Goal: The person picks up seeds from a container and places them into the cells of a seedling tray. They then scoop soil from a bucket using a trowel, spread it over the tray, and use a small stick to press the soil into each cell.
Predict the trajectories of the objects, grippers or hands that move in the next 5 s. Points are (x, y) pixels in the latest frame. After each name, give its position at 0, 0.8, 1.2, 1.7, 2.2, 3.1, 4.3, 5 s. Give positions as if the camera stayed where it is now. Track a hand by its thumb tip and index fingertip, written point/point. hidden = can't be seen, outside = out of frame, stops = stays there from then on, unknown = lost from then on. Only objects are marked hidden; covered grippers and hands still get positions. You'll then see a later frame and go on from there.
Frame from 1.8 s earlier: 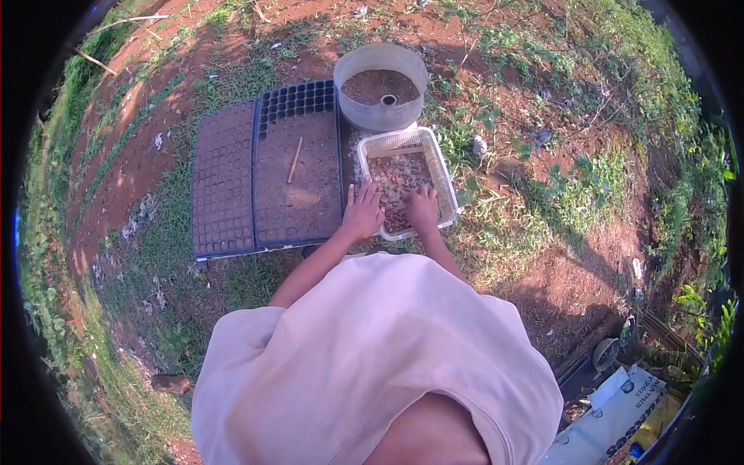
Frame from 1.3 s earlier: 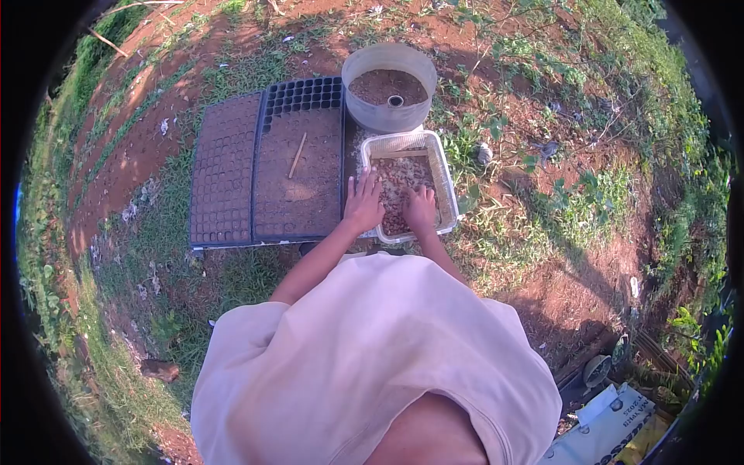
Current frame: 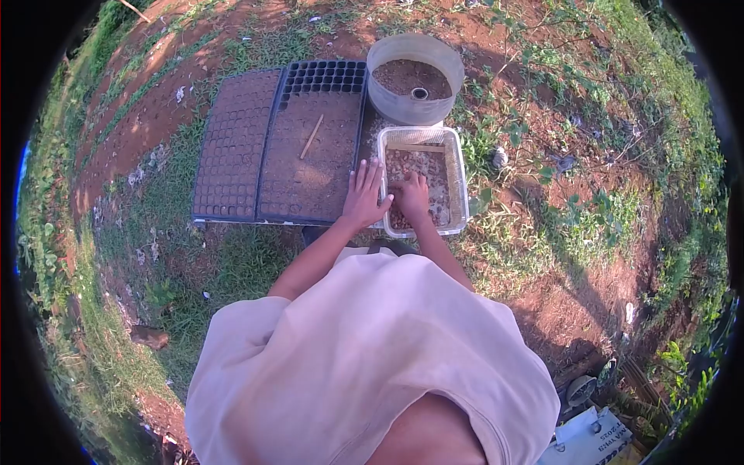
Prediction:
small wooden stick: (312, 136) (312, 136) (312, 136) (312, 136) (312, 136) (312, 136) (290, 100) (294, 91)
left hand: (389, 198)/(378, 164) (335, 176)/(326, 152) (288, 155)/(278, 137) (284, 122)/(282, 106) stops
right hand: (394, 192)/(392, 186) (389, 165)/(393, 158) (351, 137)/(352, 129) (306, 106)/(307, 100) (299, 96)/(297, 90) (303, 102)/(301, 94) (303, 108)/(304, 105) (308, 98)/(308, 96)

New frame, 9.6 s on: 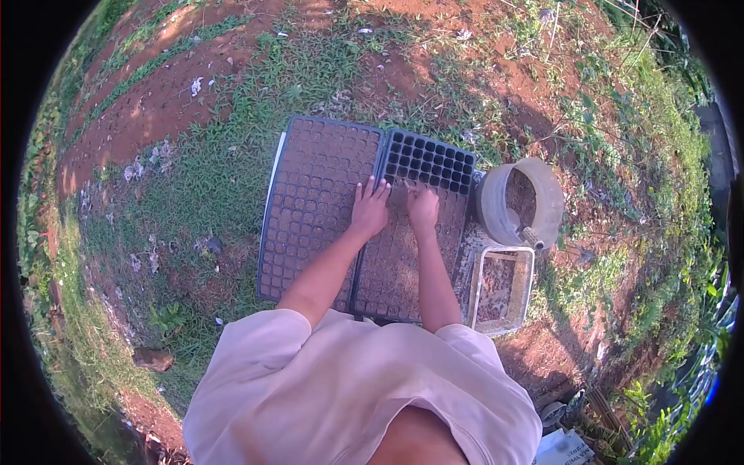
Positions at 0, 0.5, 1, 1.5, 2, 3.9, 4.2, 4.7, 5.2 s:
small wooden stick: (407, 186) (404, 184) (402, 185) (405, 186) (406, 186) (402, 190) (403, 189) (418, 201) (442, 235)
right hand: (413, 192)/(412, 190) (409, 190)/(408, 189) (408, 189)/(408, 189) (411, 191)/(410, 190) (413, 190)/(411, 189) (405, 194)/(405, 191) (407, 193)/(407, 189) (417, 210)/(422, 203) (442, 245)/(454, 237)

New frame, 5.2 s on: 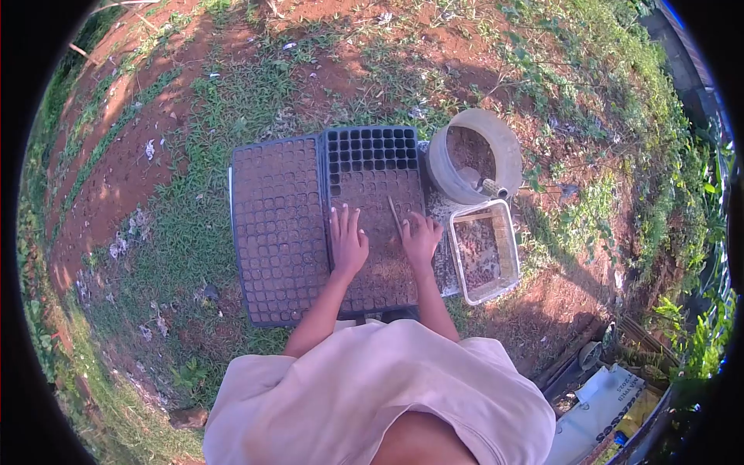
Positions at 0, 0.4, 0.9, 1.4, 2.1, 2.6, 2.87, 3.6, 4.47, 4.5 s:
metal garden trowel: (481, 184) (481, 184) (501, 165) (489, 143) (497, 165) (499, 157) (494, 172) (490, 171) (502, 172) (502, 172)
left hand: (359, 231)/(356, 209) (398, 206)/(397, 187) (455, 149)/(436, 127) (455, 154)/(439, 126) unknown
right hand: (405, 224)/(414, 213) (483, 198)/(494, 189) (505, 181)/(503, 173) (496, 162)/(493, 161) (512, 180)/(509, 177) (511, 158)/(511, 154) (503, 172)/(507, 166) (500, 172)/(502, 169) (509, 182)/(512, 171) (509, 182)/(512, 171)

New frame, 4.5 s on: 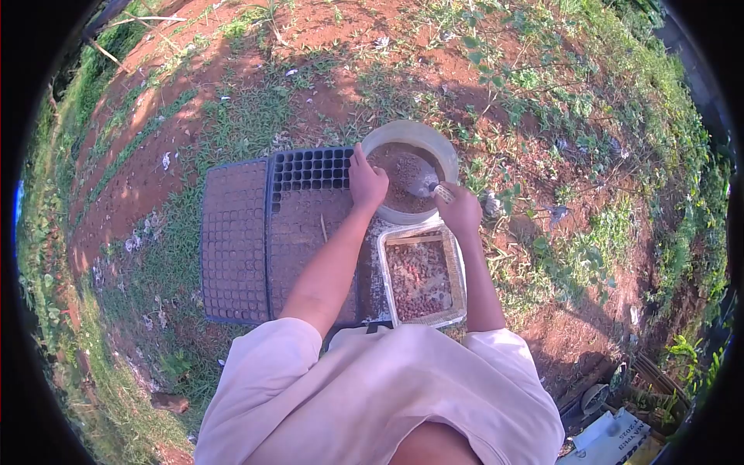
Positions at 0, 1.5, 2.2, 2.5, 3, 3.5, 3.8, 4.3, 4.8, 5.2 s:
metal garden trowel: (430, 186) (427, 191) (414, 196) (417, 192) (420, 191) (323, 197) (300, 211) (281, 215) (283, 214) (319, 187)
left hand: (374, 169)/(356, 142) (373, 169)/(357, 143) (371, 168)/(357, 143) (371, 169)/(357, 143) (365, 173)/(347, 153) (276, 234)/(273, 223) (268, 245)/(264, 231) (271, 249)/(271, 232) (268, 246)/(272, 232) (273, 215)/(275, 203)
right hand: (437, 197)/(445, 185) (433, 201)/(443, 190) (422, 197)/(430, 192) (427, 196)/(436, 191) (431, 200)/(443, 194) (339, 208)/(352, 199) (308, 223)/(317, 219) (282, 237)/(292, 226) (286, 236)/(298, 224) (327, 222)/(338, 209)

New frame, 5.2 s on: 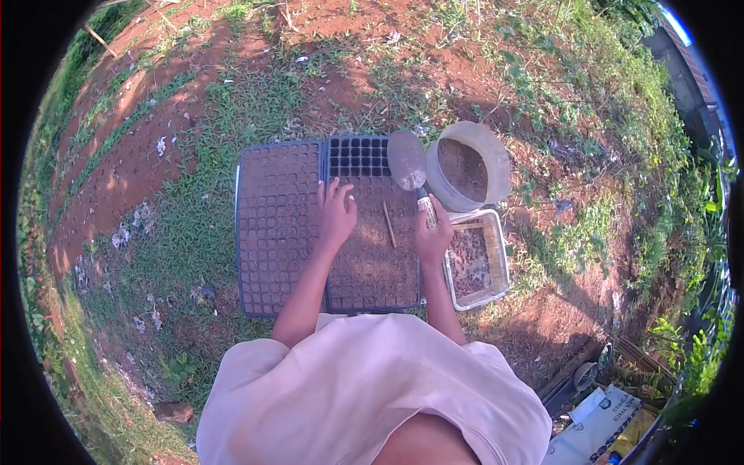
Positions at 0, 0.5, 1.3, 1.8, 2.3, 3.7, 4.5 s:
metal garden trowel: (414, 174) (490, 176) (475, 183) (481, 184) (446, 178) (370, 212) (373, 221)
left hand: (350, 199)/(348, 187) (441, 171)/(427, 152) (442, 176)/(427, 150) (446, 175)/(426, 152) (361, 208)/(349, 193) (328, 234)/(328, 220) (327, 235)/(328, 224)
right hand: (423, 207)/(432, 195) (498, 195)/(502, 183) (484, 186)/(485, 180) (495, 193)/(496, 186) (469, 191)/(471, 181) (372, 235)/(382, 223) (380, 244)/(387, 231)

